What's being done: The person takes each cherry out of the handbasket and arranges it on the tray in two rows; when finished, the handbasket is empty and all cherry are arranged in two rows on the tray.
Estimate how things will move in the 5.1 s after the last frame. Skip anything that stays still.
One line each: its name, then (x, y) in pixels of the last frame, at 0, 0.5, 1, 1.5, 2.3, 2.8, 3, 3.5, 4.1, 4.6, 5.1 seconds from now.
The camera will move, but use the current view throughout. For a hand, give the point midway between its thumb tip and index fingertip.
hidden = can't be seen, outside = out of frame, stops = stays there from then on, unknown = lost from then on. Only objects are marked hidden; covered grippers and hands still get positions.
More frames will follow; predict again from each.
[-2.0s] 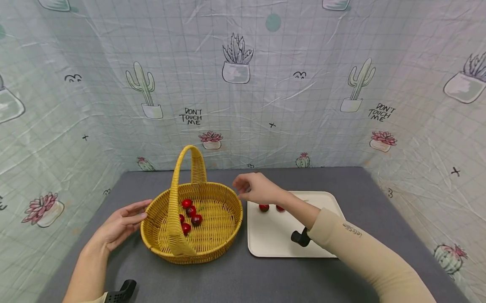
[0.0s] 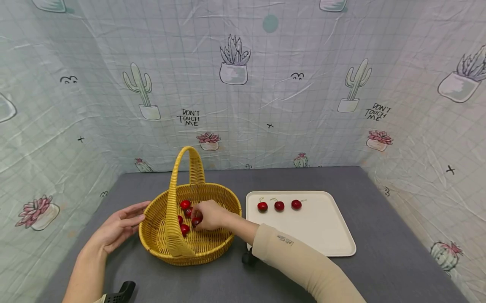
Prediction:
dark red cherry: (196, 221) (200, 219) (216, 209) (240, 199) (271, 196) (290, 194) (296, 194) (310, 196) (319, 202) (315, 204) (314, 204)
right hand: (192, 227) (196, 223) (213, 213) (237, 204) (269, 199) (288, 197) (294, 197) (309, 198) (316, 205) stops

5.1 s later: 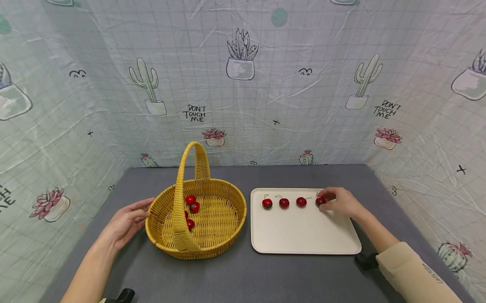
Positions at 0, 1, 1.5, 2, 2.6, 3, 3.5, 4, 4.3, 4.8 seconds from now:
right hand: (318, 203) (296, 185) (264, 185) (236, 194) (205, 215) (194, 222) (185, 227) (186, 231) (187, 230) (192, 225)

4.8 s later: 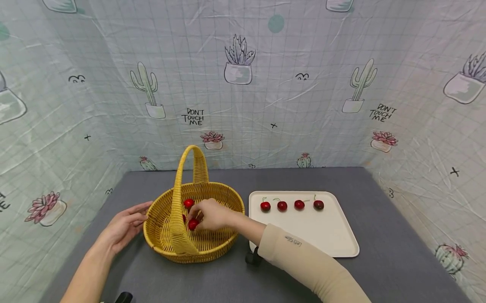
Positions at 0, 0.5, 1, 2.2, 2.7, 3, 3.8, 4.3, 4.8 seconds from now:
red cherry: (193, 224) (206, 215) (219, 209) (249, 199) (259, 202) (264, 209) (267, 225) (268, 227) (268, 229)
right hand: (190, 228) (203, 218) (217, 211) (246, 203) (256, 205) (260, 212) (265, 227) (265, 231) (266, 232)

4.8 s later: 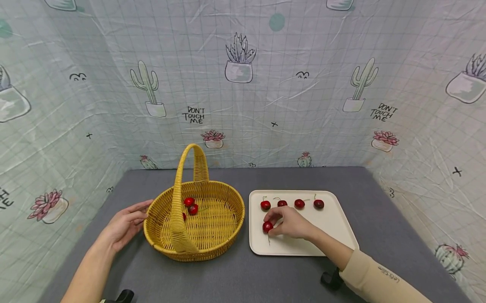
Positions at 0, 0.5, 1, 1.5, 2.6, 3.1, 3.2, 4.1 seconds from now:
right hand: (265, 231) (267, 226) (259, 210) (237, 199) (193, 190) (187, 194) (187, 195) (188, 208)

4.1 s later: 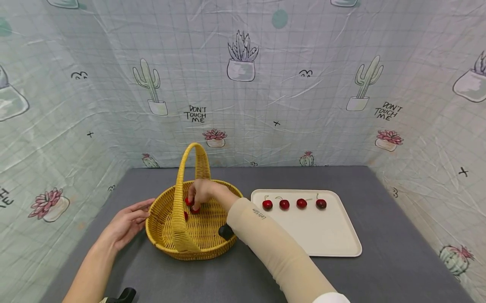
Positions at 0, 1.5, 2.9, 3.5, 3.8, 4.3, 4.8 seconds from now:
red cherry: (194, 209) (191, 211) (213, 211) (229, 216) (241, 215) (267, 205) (281, 214)
right hand: (189, 207) (189, 210) (209, 212) (226, 217) (239, 216) (265, 206) (279, 215)

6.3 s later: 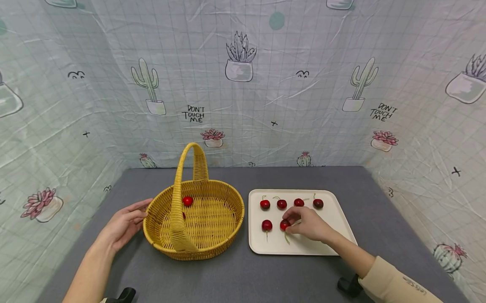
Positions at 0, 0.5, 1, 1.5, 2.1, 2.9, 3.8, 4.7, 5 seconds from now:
right hand: (283, 227) (284, 225) (279, 210) (254, 195) (221, 189) (192, 189) (180, 201) (178, 210) (181, 210)

